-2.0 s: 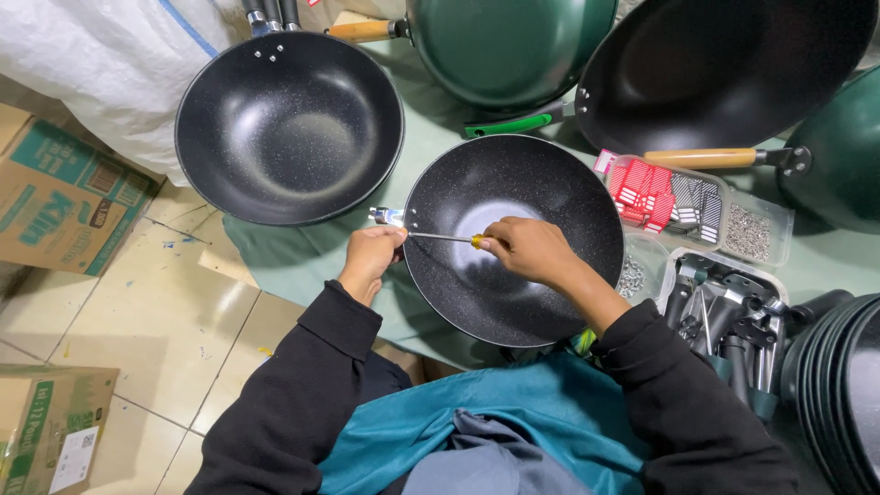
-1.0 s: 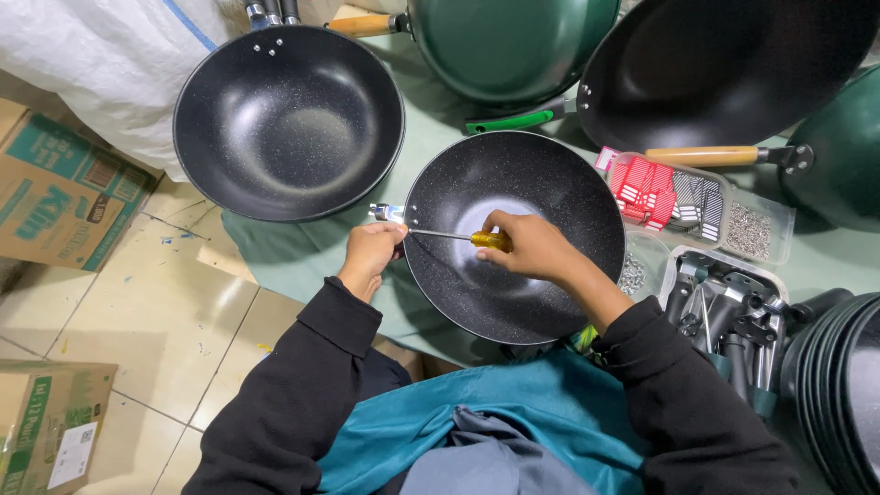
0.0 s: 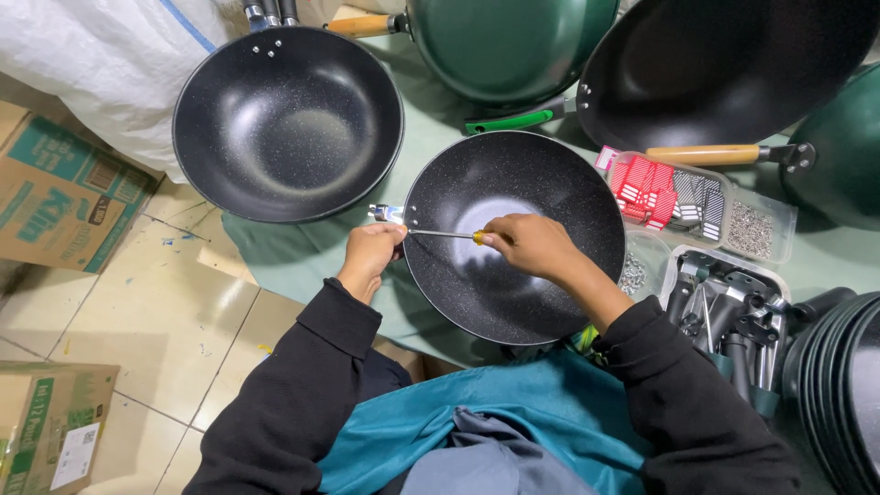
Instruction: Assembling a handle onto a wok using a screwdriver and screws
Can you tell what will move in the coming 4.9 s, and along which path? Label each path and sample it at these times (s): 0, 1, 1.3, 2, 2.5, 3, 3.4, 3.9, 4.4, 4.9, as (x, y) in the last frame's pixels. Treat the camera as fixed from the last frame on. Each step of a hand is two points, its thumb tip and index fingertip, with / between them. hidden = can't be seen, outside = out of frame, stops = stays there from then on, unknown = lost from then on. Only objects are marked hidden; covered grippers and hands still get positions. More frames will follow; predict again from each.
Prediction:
right hand: (481, 236)/(485, 237) (477, 253)/(487, 232) (476, 236)/(488, 243) (480, 243)/(488, 239) (480, 238)/(487, 238) (477, 239)/(483, 239) (480, 238)/(486, 238) (474, 252)/(485, 236) (477, 253)/(486, 242) (480, 245)/(485, 240)

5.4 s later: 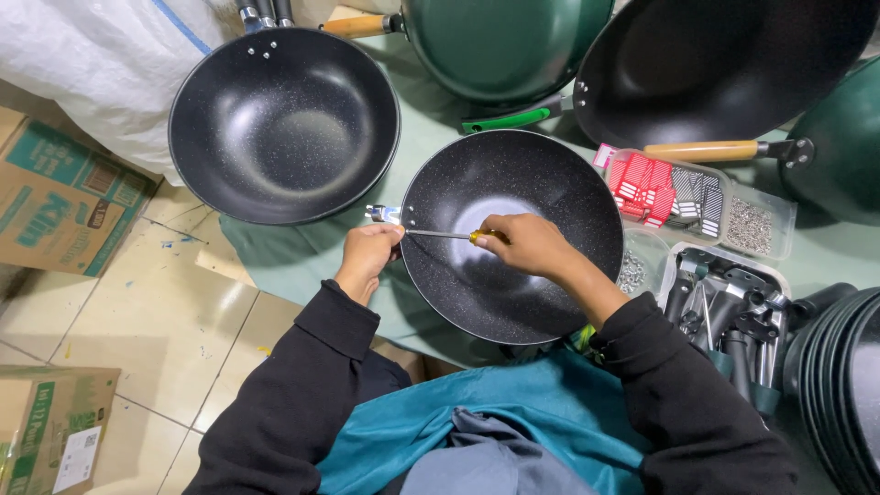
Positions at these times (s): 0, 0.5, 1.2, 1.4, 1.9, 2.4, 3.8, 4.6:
right hand: (476, 241)/(483, 241) (475, 239)/(484, 242) (478, 239)/(486, 240) (472, 253)/(483, 235) (476, 252)/(485, 235) (476, 245)/(486, 237) (475, 238)/(484, 248) (471, 246)/(480, 260)

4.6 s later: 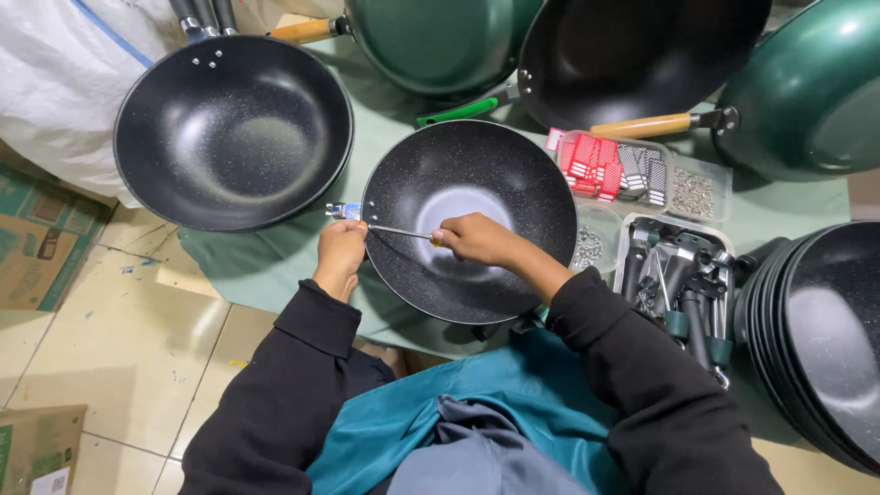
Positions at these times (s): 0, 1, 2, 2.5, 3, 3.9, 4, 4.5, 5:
black speckled wok with metal handle bracket: (469, 221) (470, 222) (470, 222) (470, 222) (472, 222) (479, 225) (483, 226) (491, 243) (463, 238)
yellow-handled screwdriver: (437, 238) (577, 214) (668, 297) (658, 295) (656, 297) stops
left hand: (364, 227)/(364, 225) (563, 210)/(568, 200) (668, 276)/(660, 288) (656, 269)/(644, 271) (448, 262)/(425, 235) (390, 267)/(374, 227) (383, 255)/(381, 217) (399, 167)/(405, 161) (465, 119)/(470, 124)
right hand: (432, 233)/(444, 247) (571, 211)/(571, 201) (661, 289)/(669, 283) (662, 260)/(664, 253) (529, 161)/(529, 151) (543, 146)/(537, 133) (560, 152)/(554, 137) (598, 243)/(600, 216) (553, 304)/(548, 303)

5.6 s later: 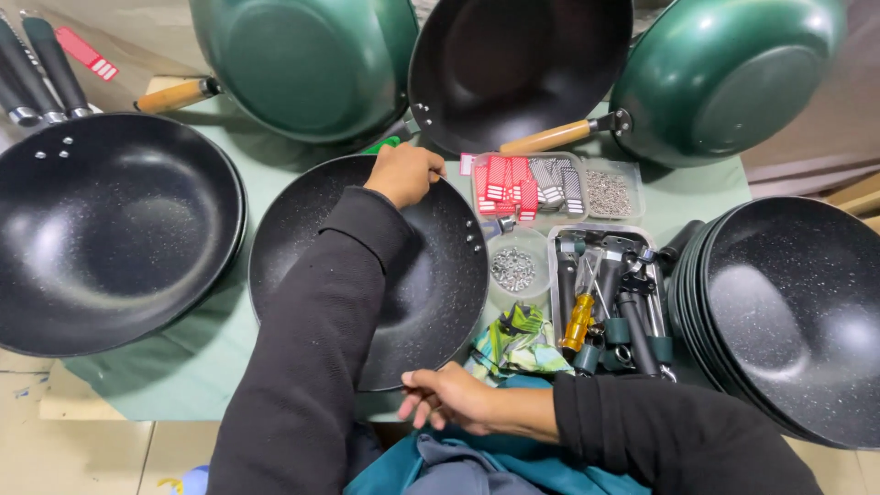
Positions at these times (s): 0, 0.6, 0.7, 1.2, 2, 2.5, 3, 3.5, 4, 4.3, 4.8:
left hand: (422, 176)/(443, 183) (449, 190)/(459, 202) (439, 189)/(458, 198) (502, 222)/(509, 217) (504, 258)/(504, 233) (499, 267)/(503, 244) stops
right hand: (402, 377)/(404, 406) (407, 406)/(410, 414) (419, 409)/(426, 414) (528, 273)/(518, 276) (508, 246)/(507, 233) (507, 267)/(511, 239) (507, 276)/(505, 247) (507, 267)/(510, 242) (509, 266)/(509, 244) (509, 275)/(513, 246) (507, 276)/(508, 248)

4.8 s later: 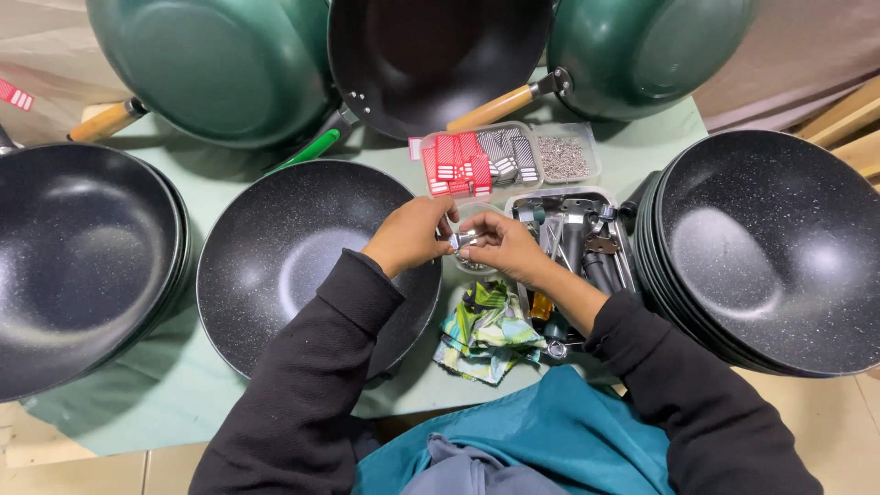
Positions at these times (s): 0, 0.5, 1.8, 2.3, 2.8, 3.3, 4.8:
black wok handle: hidden hidden hidden hidden (415, 329) (427, 317) (503, 229)
left hand: (450, 249)/(454, 224) (449, 249)/(453, 225) (459, 251)/(460, 231) (456, 240)/(459, 224) (470, 251)/(473, 244) (463, 251)/(466, 249) (504, 244)/(504, 220)
right hand: (462, 255)/(462, 227) (462, 254)/(461, 225) (576, 246)/(580, 243) (475, 326)/(460, 316) (409, 361)/(421, 361) (412, 363)/(418, 360) (479, 225)/(500, 201)

